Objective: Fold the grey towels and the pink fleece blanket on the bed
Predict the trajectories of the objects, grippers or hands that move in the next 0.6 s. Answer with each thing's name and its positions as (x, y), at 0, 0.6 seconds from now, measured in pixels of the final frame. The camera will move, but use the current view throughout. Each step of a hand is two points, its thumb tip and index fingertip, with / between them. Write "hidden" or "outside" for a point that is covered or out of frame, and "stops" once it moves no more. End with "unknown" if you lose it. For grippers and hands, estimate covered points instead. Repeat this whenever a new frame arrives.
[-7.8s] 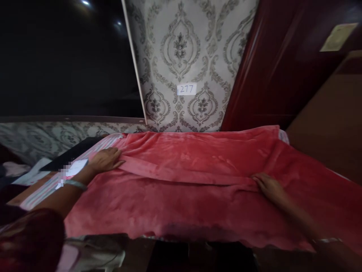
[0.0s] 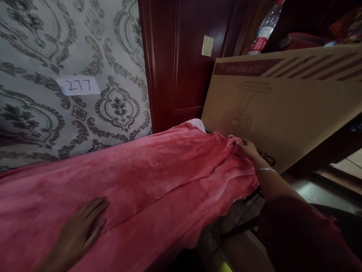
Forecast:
right hand: (238, 142)/(239, 140) (236, 175)/(230, 168)

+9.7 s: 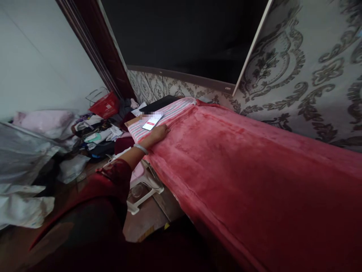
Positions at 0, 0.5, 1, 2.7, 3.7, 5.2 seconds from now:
pink fleece blanket: (266, 193) (287, 195) (288, 192) (285, 190) (293, 208) (289, 209)
left hand: (170, 130)/(166, 130) (166, 127)/(164, 130) (190, 109)/(184, 113) (176, 120)/(173, 120) (156, 133)/(154, 133) (151, 138)/(149, 138)

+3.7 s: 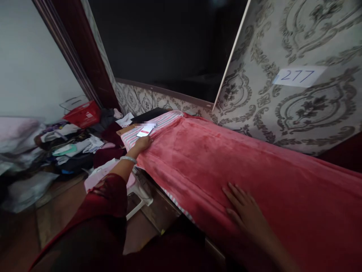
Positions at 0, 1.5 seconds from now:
right hand: (227, 206)/(221, 190) (244, 217)/(233, 209)

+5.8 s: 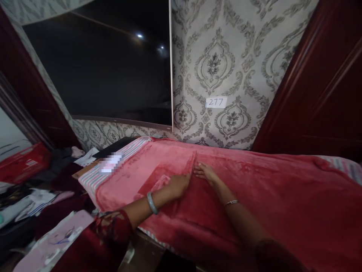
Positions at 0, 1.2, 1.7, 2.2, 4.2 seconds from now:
pink fleece blanket: (232, 196) (230, 195) (234, 197) (237, 202) (239, 203)
left hand: (185, 186)/(189, 181) (167, 212)/(179, 202) (206, 225)/(214, 215) (217, 229)/(216, 212) (170, 195)/(168, 185)
right hand: (197, 163)/(195, 161) (187, 161)/(189, 152) (210, 161)/(212, 151) (212, 162)/(213, 155) unknown

